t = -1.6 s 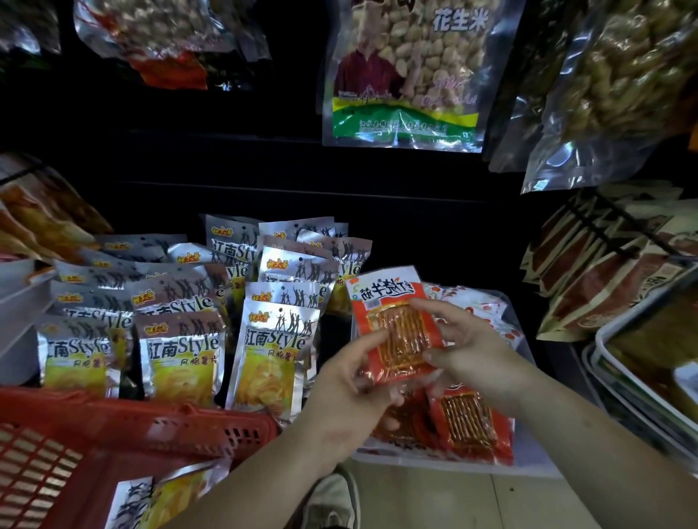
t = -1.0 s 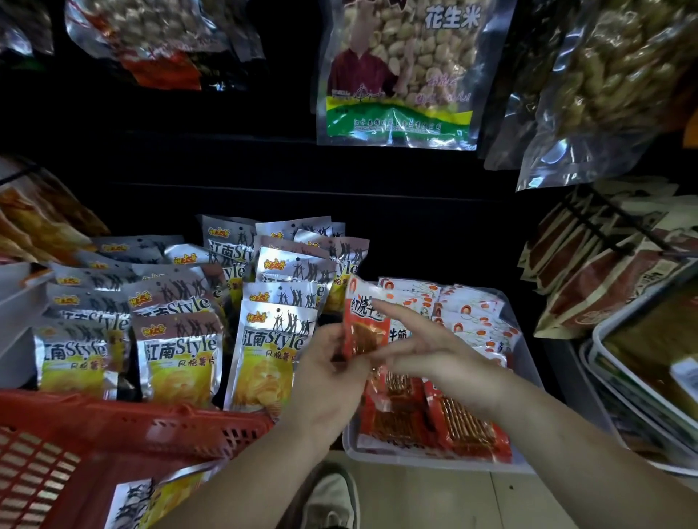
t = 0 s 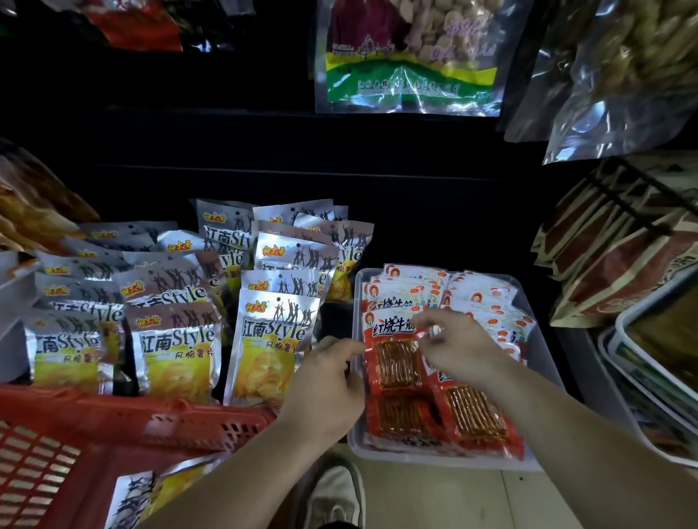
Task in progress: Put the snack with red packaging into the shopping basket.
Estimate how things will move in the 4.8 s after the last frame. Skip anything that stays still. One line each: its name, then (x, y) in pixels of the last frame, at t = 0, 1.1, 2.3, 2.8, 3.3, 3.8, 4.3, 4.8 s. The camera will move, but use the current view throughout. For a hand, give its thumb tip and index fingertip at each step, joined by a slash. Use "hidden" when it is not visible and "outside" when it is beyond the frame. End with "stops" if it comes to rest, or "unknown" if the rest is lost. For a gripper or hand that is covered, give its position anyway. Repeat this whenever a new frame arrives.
red snack packet with white top: (395, 354) (393, 359) (382, 323) (409, 342) (406, 329) (413, 329) (399, 363) (394, 356)
left hand: (353, 369)/(370, 346) (388, 351)/(385, 308) (391, 363)/(383, 306) (388, 350)/(382, 303) (400, 376)/(391, 305) (381, 356)/(397, 336) (360, 378)/(382, 364) (347, 376)/(369, 364)
right hand: (421, 335)/(407, 317) (395, 319)/(416, 291) (414, 340)/(408, 287) (422, 324)/(408, 272) (428, 339)/(416, 289) (436, 310)/(450, 235) (417, 418)/(400, 400) (399, 354)/(386, 351)

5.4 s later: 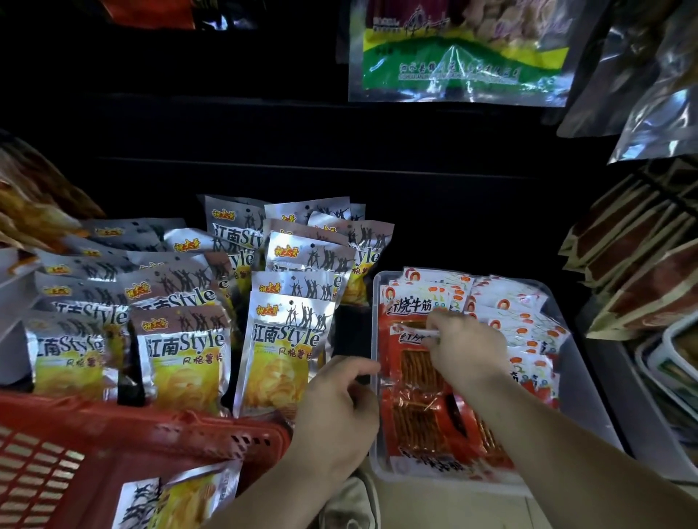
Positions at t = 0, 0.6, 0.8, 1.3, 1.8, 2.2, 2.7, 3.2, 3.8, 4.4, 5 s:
red snack packet with white top: (414, 362) (419, 354) (426, 349) (437, 385) (645, 399) outside (669, 421) outside outside (648, 367) (559, 408)
left hand: (361, 387)/(385, 368) (372, 394)/(392, 373) (367, 393)/(389, 371) (396, 368)/(375, 364) (564, 364)/(610, 271) (660, 420)/outside (652, 452)/(667, 306) (676, 471)/outside (660, 437)/(685, 312) outside (485, 387)/(536, 359)
right hand: (430, 330)/(432, 331) (435, 321)/(429, 307) (449, 323)/(450, 322) (451, 329)/(499, 322) (671, 364)/(686, 267) outside (695, 401)/outside outside outside outside (611, 372)/(599, 362)

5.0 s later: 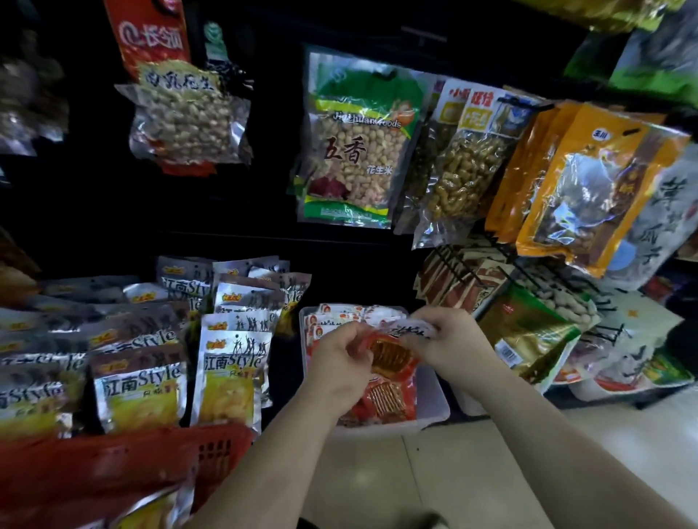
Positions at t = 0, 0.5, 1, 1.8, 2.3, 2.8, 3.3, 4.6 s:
red snack packet with white top: (390, 351) (337, 361) (338, 359) (333, 359) (341, 346) (356, 354) (362, 335) (386, 361)
left hand: (365, 350)/(381, 333) (321, 368)/(325, 343) (314, 378)/(332, 367) (305, 371)/(315, 348) (334, 347)/(328, 318) (337, 337)/(335, 330) (362, 339)/(350, 303) (373, 352)/(369, 304)
right hand: (406, 335)/(401, 331) (347, 360)/(344, 362) (342, 370)/(337, 375) (343, 336)/(342, 334) (340, 323)/(341, 323) (355, 331)/(369, 317) (369, 309)/(367, 286) (394, 354)/(393, 309)

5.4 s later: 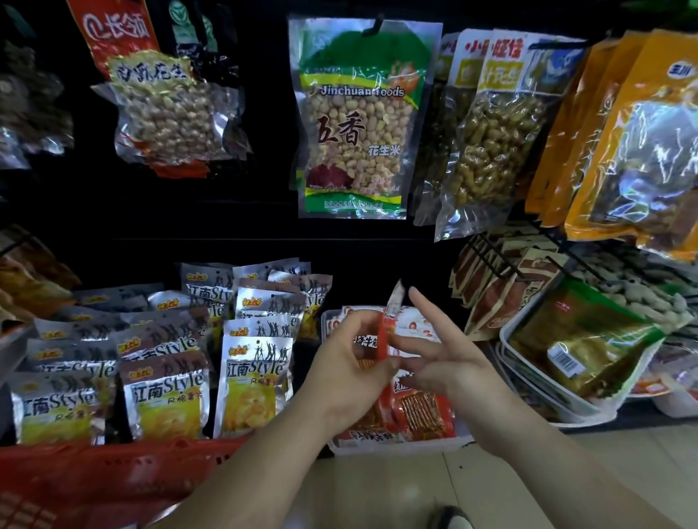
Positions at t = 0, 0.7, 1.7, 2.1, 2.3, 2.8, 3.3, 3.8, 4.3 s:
red snack packet with white top: (387, 333) (355, 362) (359, 352) (362, 361) (361, 360) (362, 346) (345, 332) (361, 343) (364, 346)
left hand: (396, 357)/(398, 320) (346, 367)/(337, 340) (327, 367)/(334, 344) (348, 346)/(335, 325) (343, 344)/(326, 340) (351, 347)/(336, 311) (344, 353)/(341, 323) (343, 343)/(340, 317) (355, 365)/(345, 317)
right hand: (414, 368)/(408, 296) (365, 355)/(366, 359) (367, 326)/(367, 329) (356, 324)/(370, 311) (369, 338)/(372, 327) (373, 344)/(361, 313) (363, 355)/(351, 316) (370, 332)/(356, 298) (371, 338)/(364, 299)

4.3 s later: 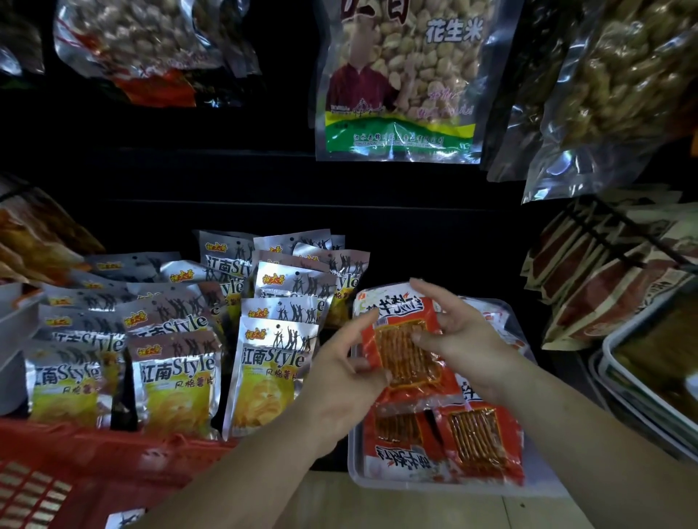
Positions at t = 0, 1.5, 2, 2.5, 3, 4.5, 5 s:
red snack packet with white top: (404, 347) (391, 367) (382, 363) (386, 350) (406, 385) outside hidden
left hand: (390, 371)/(379, 306) (364, 365)/(362, 334) (352, 368)/(355, 336) (351, 364)/(356, 333) (388, 346)/(392, 328) (131, 517)/(148, 501) (355, 381)/(366, 367)
right hand: (414, 336)/(408, 283) (392, 427)/(377, 402) (391, 358)/(385, 344) (408, 316)/(402, 325) (412, 332)/(397, 325) (180, 482)/(208, 460) (415, 345)/(411, 346)

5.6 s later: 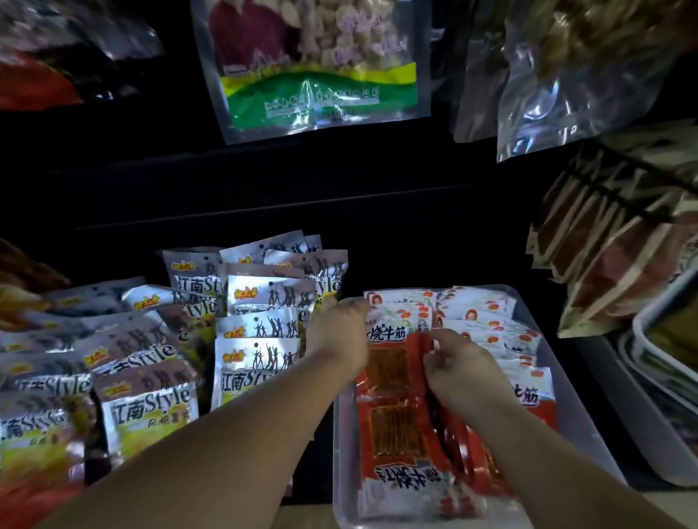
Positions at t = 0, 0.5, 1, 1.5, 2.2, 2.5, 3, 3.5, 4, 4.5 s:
red snack packet with white top: (389, 360) (391, 331) (374, 344) (385, 391) (431, 386) (450, 412) (465, 373) (477, 500) (469, 464) (466, 380)
left hand: (357, 336)/(368, 301) (378, 313)/(371, 318) (319, 285)/(289, 291) (326, 345)/(330, 278) (382, 484)/(358, 268) (393, 498)/(406, 344) (470, 504)/(524, 463) (404, 413)/(413, 330) (398, 398)/(379, 291) (424, 490)/(441, 354)
right hand: (430, 351)/(426, 325) (401, 312)/(400, 309) (373, 288)/(379, 282) (423, 324)/(389, 288) (450, 463)/(470, 298) outside/(441, 382) (473, 390)/(466, 293) (512, 425)/(481, 345) (523, 414)/(501, 325) (492, 514)/(490, 343)

